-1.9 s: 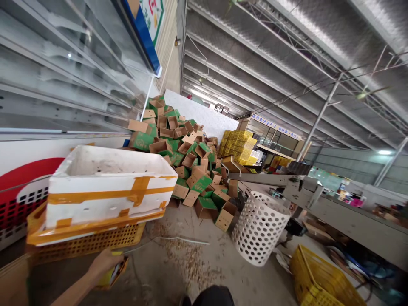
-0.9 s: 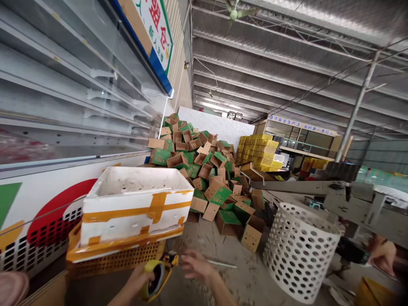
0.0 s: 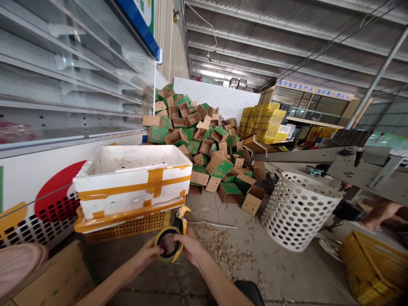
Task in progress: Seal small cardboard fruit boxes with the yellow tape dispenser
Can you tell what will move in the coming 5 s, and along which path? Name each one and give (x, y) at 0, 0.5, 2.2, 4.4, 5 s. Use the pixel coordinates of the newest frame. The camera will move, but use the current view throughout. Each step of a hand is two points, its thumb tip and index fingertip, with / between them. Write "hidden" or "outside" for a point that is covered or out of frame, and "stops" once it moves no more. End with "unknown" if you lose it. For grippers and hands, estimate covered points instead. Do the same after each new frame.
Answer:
yellow tape dispenser: (172, 241) (188, 225) (198, 227) (214, 298) outside
small brown and green cardboard fruit box: (56, 281) (56, 281) outside outside outside
left hand: (162, 250)/(168, 240) (123, 262)/(125, 248) (64, 285)/(55, 287) outside outside
right hand: (171, 239)/(171, 232) (185, 226)/(189, 222) (196, 224)/(197, 227) (207, 302)/(215, 295) outside

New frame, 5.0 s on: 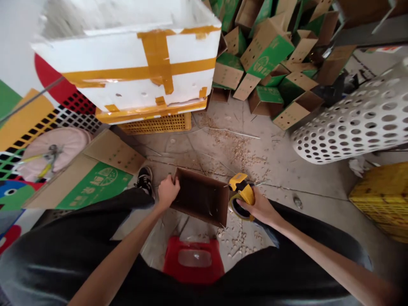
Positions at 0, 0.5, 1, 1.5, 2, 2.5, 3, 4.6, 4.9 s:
yellow tape dispenser: (242, 195) (216, 192) (206, 189) (224, 165) (211, 187) (209, 183) (211, 186) hidden (204, 195)
left hand: (176, 178)/(173, 183) (196, 195)/(187, 191) (191, 196)/(187, 198) (197, 186)/(200, 174) (195, 186)/(194, 188) (198, 185)/(198, 177) (199, 183)/(196, 180) (200, 177)/(198, 178) (200, 177)/(198, 178)
right hand: (237, 201)/(245, 195) (217, 199)/(222, 194) (214, 199)/(214, 191) (221, 170)/(232, 169) (210, 192)/(221, 189) (207, 192)/(210, 181) (212, 199)/(213, 184) unknown

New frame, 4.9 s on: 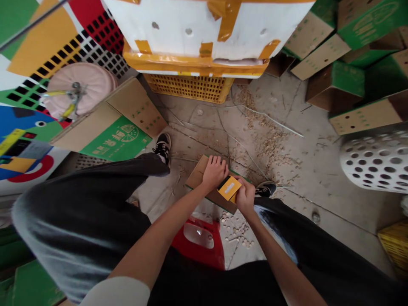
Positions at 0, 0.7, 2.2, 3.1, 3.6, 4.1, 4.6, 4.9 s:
yellow tape dispenser: (229, 189) (224, 186) (220, 180) (214, 182) stops
left hand: (226, 166)/(223, 165) (214, 167)/(215, 174) (191, 151)/(190, 158) (192, 157)/(187, 167) unknown
right hand: (238, 179)/(229, 180) (234, 175)/(225, 178) (229, 171)/(227, 180) (222, 172)/(224, 183) stops

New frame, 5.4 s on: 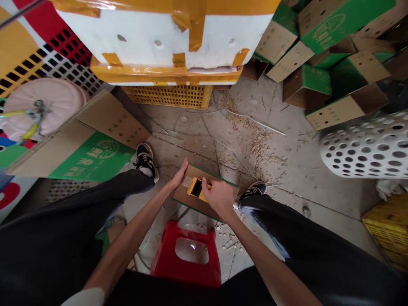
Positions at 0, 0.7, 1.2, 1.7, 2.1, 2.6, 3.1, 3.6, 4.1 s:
yellow tape dispenser: (199, 189) (197, 187) (215, 196) (225, 202) (224, 202) (266, 229) (246, 215) (265, 194) (321, 174)
small brown and green cardboard fruit box: (203, 193) (210, 206) (223, 211) (243, 223) (255, 218) (262, 213) (259, 211) (241, 217) (263, 256)
left hand: (188, 160)/(190, 157) (199, 164)/(197, 167) (198, 164)/(195, 164) (211, 172)/(211, 170) (218, 172)/(215, 176) (216, 173)/(213, 176) (216, 173)/(212, 175) (216, 174)/(213, 176) (228, 218)/(220, 195)
right hand: (205, 179)/(210, 189) (195, 186)/(207, 180) (218, 207)/(220, 190) (228, 213)/(230, 195) (226, 212)/(229, 197) (266, 236)/(267, 219) (230, 208)/(233, 201) (262, 203)/(272, 194) (313, 177)/(323, 162)

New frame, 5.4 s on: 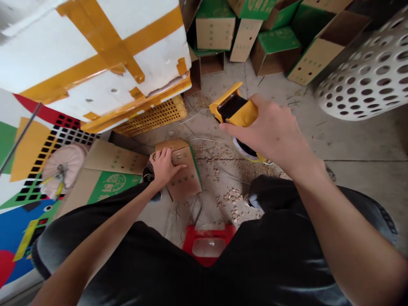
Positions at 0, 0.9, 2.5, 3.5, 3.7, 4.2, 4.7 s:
yellow tape dispenser: (238, 118) (232, 125) (228, 128) stops
left hand: (184, 162)/(174, 150) (171, 152)/(168, 149) (176, 161)/(167, 147) unknown
right hand: (223, 124)/(243, 114) (217, 130)/(236, 119) (215, 135)/(234, 124) (215, 137)/(234, 124) stops

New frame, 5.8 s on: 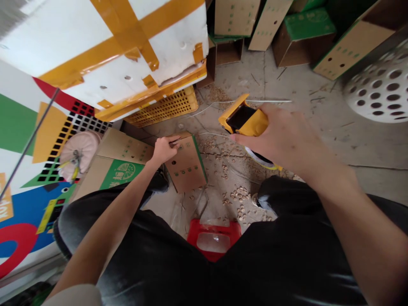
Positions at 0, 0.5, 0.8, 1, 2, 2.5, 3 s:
small brown and green cardboard fruit box: (186, 163) (185, 162) (181, 161) (181, 161) (189, 167) (187, 171) (182, 173)
left hand: (178, 145)/(179, 137) (181, 146)/(182, 139) (177, 145)/(182, 141) (176, 146)/(181, 142) (191, 166)/(183, 147) (186, 169)/(177, 152) (175, 175)/(174, 158)

